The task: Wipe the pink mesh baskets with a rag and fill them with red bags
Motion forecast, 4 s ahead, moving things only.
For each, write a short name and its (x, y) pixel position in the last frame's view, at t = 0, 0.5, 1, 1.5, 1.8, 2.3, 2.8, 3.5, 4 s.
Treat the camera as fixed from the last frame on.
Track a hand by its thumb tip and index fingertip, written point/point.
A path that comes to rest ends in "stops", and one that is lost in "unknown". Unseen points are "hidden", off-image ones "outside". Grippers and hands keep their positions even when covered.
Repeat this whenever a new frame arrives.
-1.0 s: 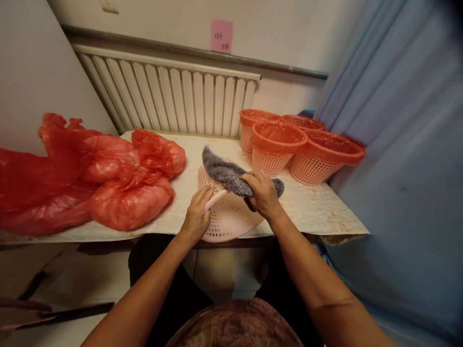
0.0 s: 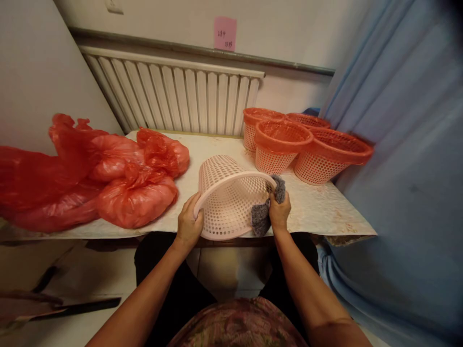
pink mesh basket: (231, 198) (230, 198) (233, 197) (226, 197) (225, 198) (228, 197) (233, 193) (242, 195) (250, 194)
gray rag: (269, 202) (252, 180) (268, 199) (270, 190) (254, 183) (272, 222) (242, 203) (238, 205) (234, 215)
left hand: (200, 210)/(202, 192) (204, 210)/(212, 191) (200, 213)/(206, 194) (196, 208)/(197, 192) (194, 212)/(198, 194) (197, 215)/(198, 196) (211, 223)/(211, 198) (216, 227)/(206, 208) (223, 232)/(223, 235)
right hand: (272, 194)/(276, 188) (264, 190)/(258, 178) (270, 202)/(276, 196) (267, 191)/(268, 181) (261, 191)/(259, 179) (267, 224)/(266, 222) (252, 187)/(254, 179) (239, 215)/(232, 207) (229, 216)/(223, 205)

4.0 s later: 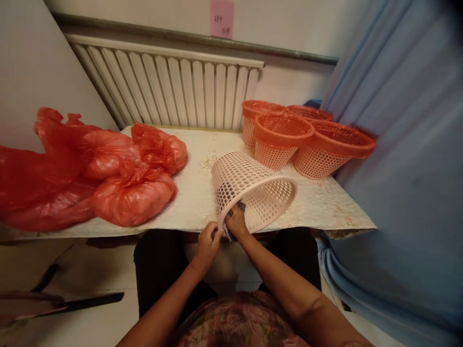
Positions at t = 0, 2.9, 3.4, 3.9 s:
pink mesh basket: (250, 191) (258, 203) (256, 200) (238, 171)
gray rag: (234, 212) hidden (247, 214) (333, 186)
left hand: (222, 230)/(222, 233) (228, 244)/(226, 249) (226, 230)/(223, 237) (206, 189)/(204, 195)

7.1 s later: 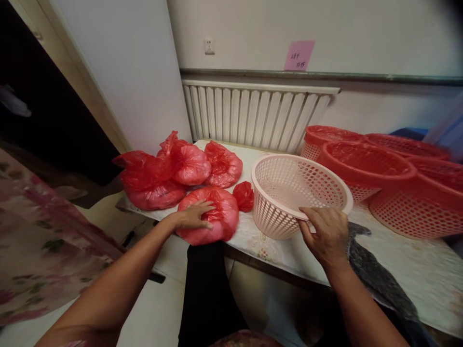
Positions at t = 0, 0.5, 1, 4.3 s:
pink mesh basket: (295, 194) (296, 195) (295, 193) (325, 213)
empty red plastic bag: (244, 196) (244, 196) (244, 196) (295, 178)
filled red plastic bag: (209, 215) (202, 204) (204, 198) (222, 206)
left hand: (209, 226)/(216, 209) (196, 199)/(201, 201) (210, 202)/(213, 199) unknown
right hand: (300, 217)/(301, 210) (301, 218)/(302, 211) (301, 217)/(301, 210) (398, 180)/(392, 173)

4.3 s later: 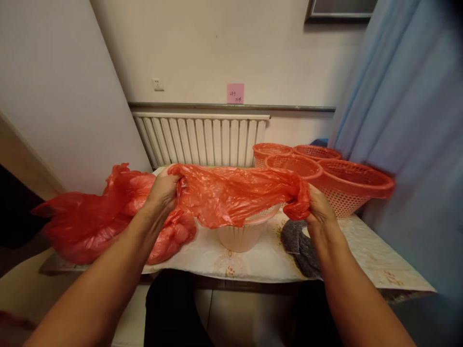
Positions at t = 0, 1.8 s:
empty red plastic bag: (237, 195) (226, 182)
right hand: (294, 185)/(292, 181) (252, 180)/(247, 180)

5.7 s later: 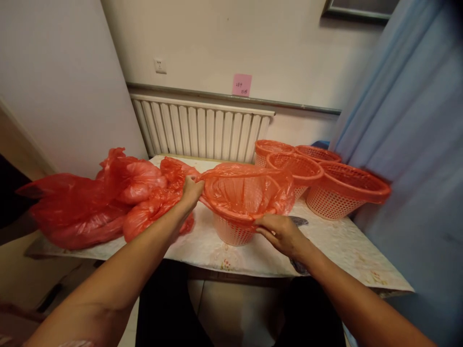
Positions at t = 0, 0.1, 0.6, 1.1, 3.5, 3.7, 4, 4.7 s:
pink mesh basket: (239, 214) (239, 214) (239, 214) (239, 214) (243, 202) stops
empty red plastic bag: (245, 193) (245, 194) (245, 198) (243, 206) (243, 201) (243, 201) (242, 196) (246, 197)
right hand: (259, 228)/(254, 227) (265, 213)/(259, 212) (264, 173)/(262, 164) (253, 193)/(256, 197) (265, 177)/(257, 184) (268, 181)/(264, 185) (285, 199)/(279, 193) (288, 208)/(286, 201)

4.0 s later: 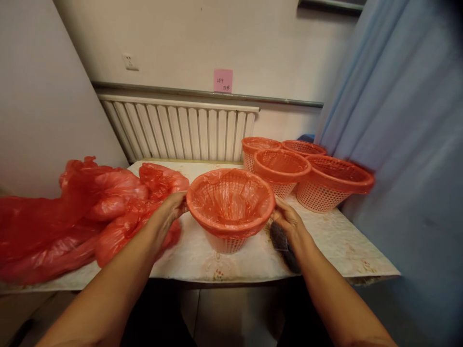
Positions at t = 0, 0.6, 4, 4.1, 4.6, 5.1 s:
pink mesh basket: (230, 210) (230, 215) (244, 223) (243, 224) (243, 225) (240, 214)
empty red plastic bag: (230, 201) (231, 205) (250, 223) (248, 223) (249, 225) (244, 212)
right hand: (274, 201)/(268, 194) (277, 213)/(274, 205) unknown

